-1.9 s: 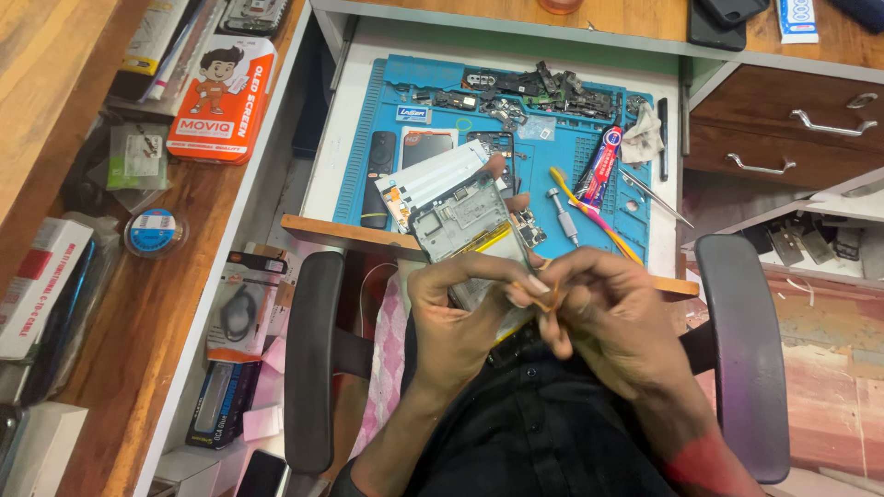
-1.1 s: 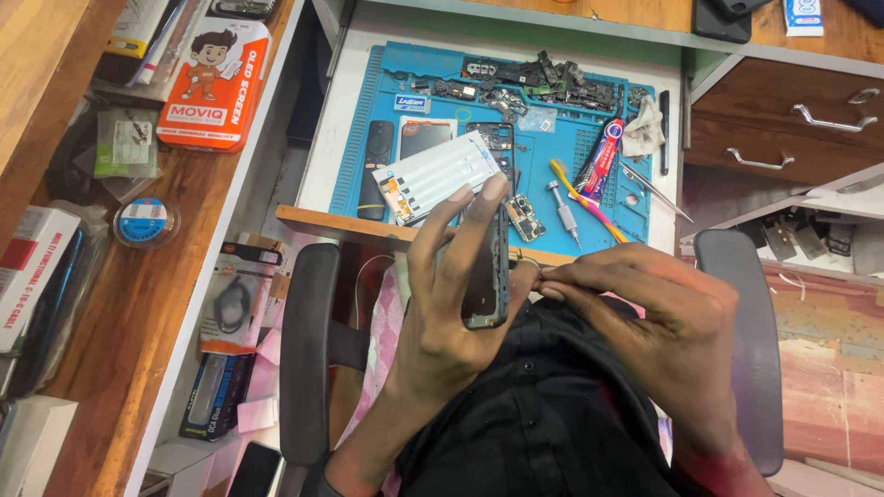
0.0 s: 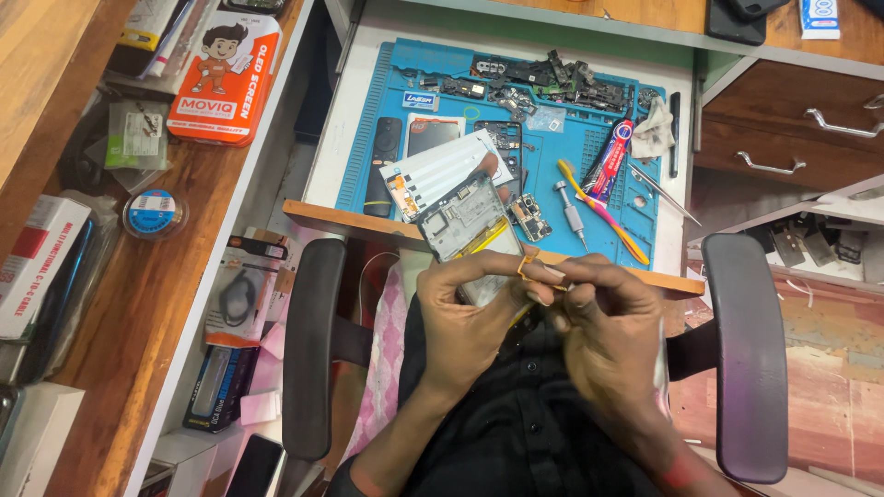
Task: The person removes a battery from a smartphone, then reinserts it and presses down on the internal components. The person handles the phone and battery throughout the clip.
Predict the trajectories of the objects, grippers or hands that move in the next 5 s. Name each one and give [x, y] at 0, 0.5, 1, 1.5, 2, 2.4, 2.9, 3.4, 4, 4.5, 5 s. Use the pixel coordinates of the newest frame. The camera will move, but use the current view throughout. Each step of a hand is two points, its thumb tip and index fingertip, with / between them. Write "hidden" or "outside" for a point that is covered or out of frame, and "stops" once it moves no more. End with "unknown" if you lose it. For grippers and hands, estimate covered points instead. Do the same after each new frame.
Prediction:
opened smartphone with battery: [478, 251] [498, 274] [500, 279] [497, 307] [510, 307] [507, 311] [506, 311] [505, 311] [503, 304] [496, 295] [493, 297]
small orange flex cable: [536, 273] [549, 300] [547, 299] [524, 263] [521, 269] [515, 266] [514, 272] [514, 273] [512, 274] [511, 282] [511, 287]
left hand: [543, 276]/[547, 270] [550, 303]/[559, 305] [557, 313]/[562, 308] [456, 237]/[491, 190] [481, 270]/[504, 204] [518, 304]/[508, 196] [518, 304]/[505, 198] [514, 308]/[506, 198] [506, 301]/[498, 195] [472, 286]/[487, 193] [476, 287]/[470, 192]
right hand: [584, 292]/[569, 270] [568, 272]/[561, 259] [569, 273]/[566, 271] [550, 264]/[550, 248] [545, 262]/[548, 248] [556, 258]/[552, 250] [551, 262]/[551, 253] [554, 264]/[551, 257] [529, 288]/[521, 271] [526, 301]/[525, 281] [521, 303]/[519, 285]

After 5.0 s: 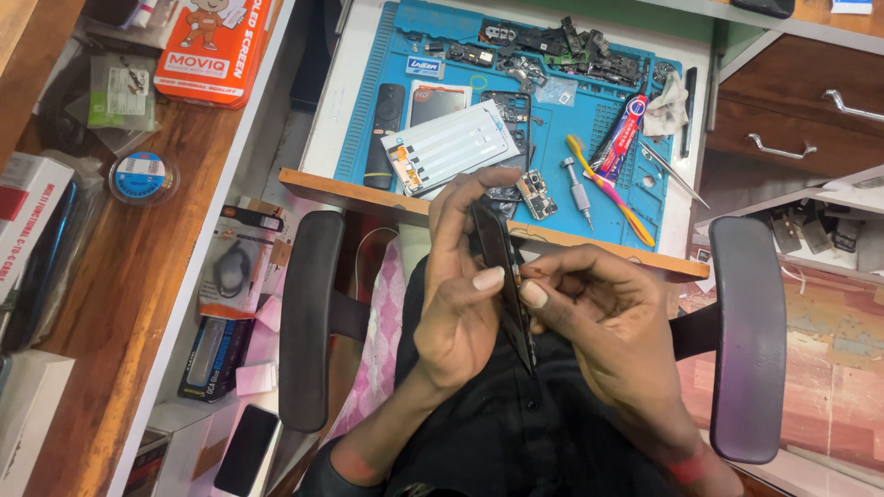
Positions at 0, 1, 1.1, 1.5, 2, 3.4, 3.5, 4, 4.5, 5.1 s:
left hand: [491, 279]/[486, 174] [499, 281]/[490, 191] [502, 280]/[491, 191] [492, 265]/[494, 175] [505, 270]/[500, 174] [492, 250]/[518, 168] [493, 249]/[516, 166] [499, 258]/[502, 170] [506, 265]/[491, 176] [516, 282]/[500, 186]

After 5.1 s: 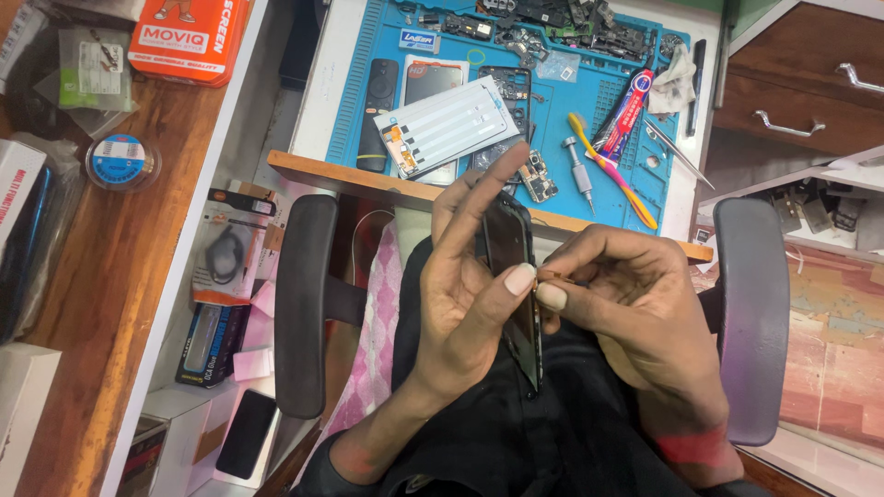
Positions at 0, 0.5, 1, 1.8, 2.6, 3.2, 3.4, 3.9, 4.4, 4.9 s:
small orange flex cable: [539, 276] [537, 280] [538, 277] [533, 270] [532, 268] stops
left hand: [523, 277]/[506, 171] [523, 279]/[505, 173] [525, 275]/[499, 173] [516, 266]/[499, 158] [515, 255]/[498, 155] [502, 258]/[498, 160] [512, 254]/[498, 155] [515, 255]/[492, 154] [512, 245]/[483, 161] [511, 248]/[481, 155]

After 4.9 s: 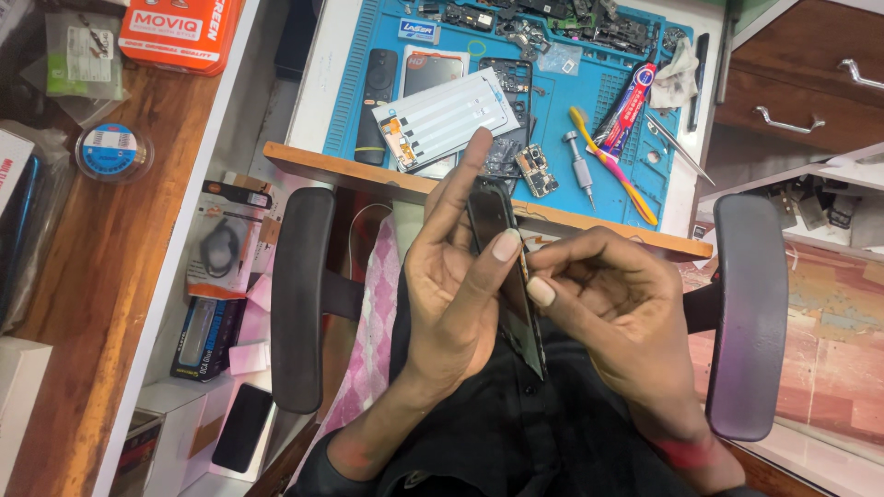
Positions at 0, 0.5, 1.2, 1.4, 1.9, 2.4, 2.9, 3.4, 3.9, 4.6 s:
small orange flex cable: [525, 265] [521, 265] [530, 268] [528, 269] [533, 263] [534, 265] [539, 265] [541, 268] [543, 263] [553, 269]
left hand: [511, 244]/[481, 148] [504, 240]/[481, 149] [518, 256]/[485, 153] [518, 252]/[483, 158] [526, 257]/[488, 167] [523, 257]/[488, 165] [525, 261]/[496, 166] [524, 266]/[500, 161] [531, 259]/[506, 151] [544, 266]/[512, 159]

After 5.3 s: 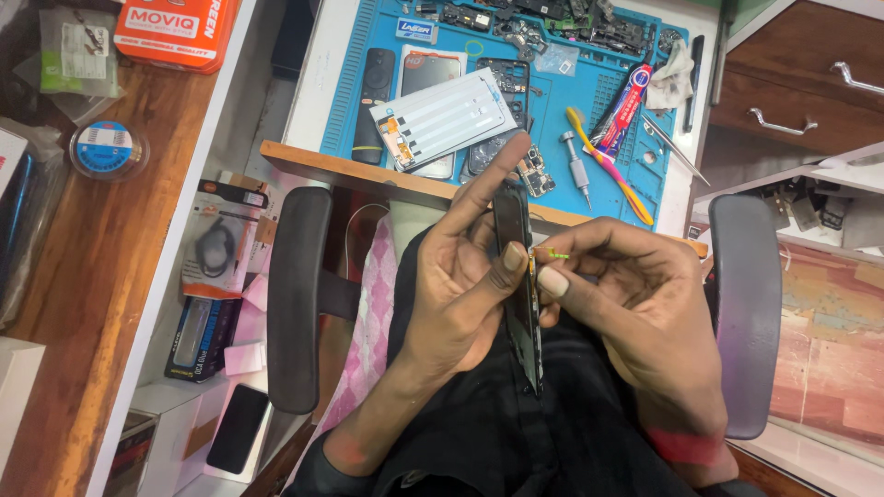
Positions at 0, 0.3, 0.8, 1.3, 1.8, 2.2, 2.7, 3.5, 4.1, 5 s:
left hand: [529, 255]/[514, 157] [535, 263]/[512, 166] [540, 267]/[512, 170] [527, 257]/[508, 163] [527, 264]/[512, 165] [530, 262]/[506, 163] [523, 266]/[500, 159] [526, 260]/[509, 160] [533, 273]/[500, 169] [536, 267]/[496, 163]
right hand: [551, 275]/[544, 252] [547, 278]/[545, 256] [544, 283]/[544, 261] [553, 276]/[548, 253] [549, 290]/[547, 258] [538, 292]/[542, 260] [544, 304]/[543, 258] [553, 305]/[549, 256] [551, 308]/[552, 264] [541, 293]/[550, 265]

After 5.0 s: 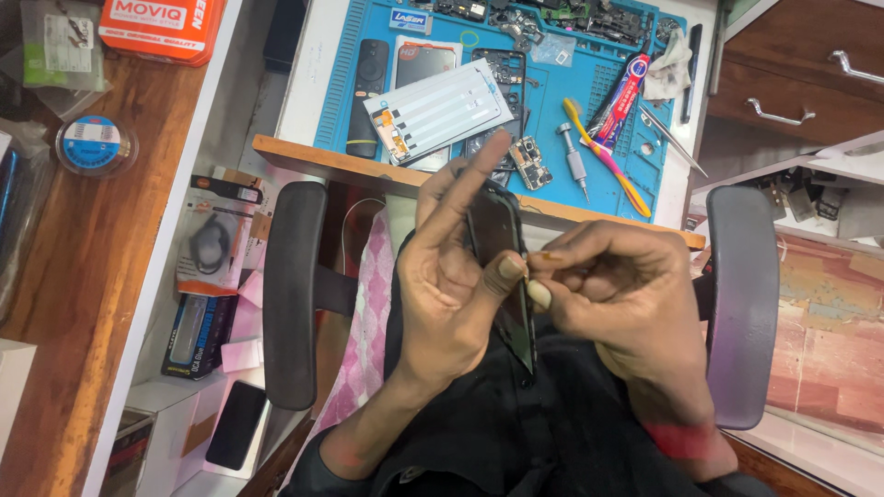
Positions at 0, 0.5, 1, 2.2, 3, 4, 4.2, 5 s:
opened smartphone with battery: [506, 282] [510, 281] [507, 281] [505, 278] [503, 272] [551, 268] [553, 269] [537, 266]
small orange flex cable: [533, 264] [528, 265] [529, 267] [522, 256] [516, 250] [564, 302] [566, 303] [579, 279]
left hand: [533, 263]/[491, 157] [523, 255]/[488, 157] [526, 258]/[484, 156] [512, 244]/[486, 148] [507, 242]/[471, 150] [586, 317]/[495, 210] [590, 319]/[499, 212] [584, 279]/[533, 253]
right hand: [539, 288]/[547, 260] [544, 300]/[544, 251] [542, 304]/[540, 255] [543, 285]/[538, 251] [534, 276]/[528, 243] [654, 247]/[662, 250] [658, 248]/[667, 251] [610, 286]/[604, 264]

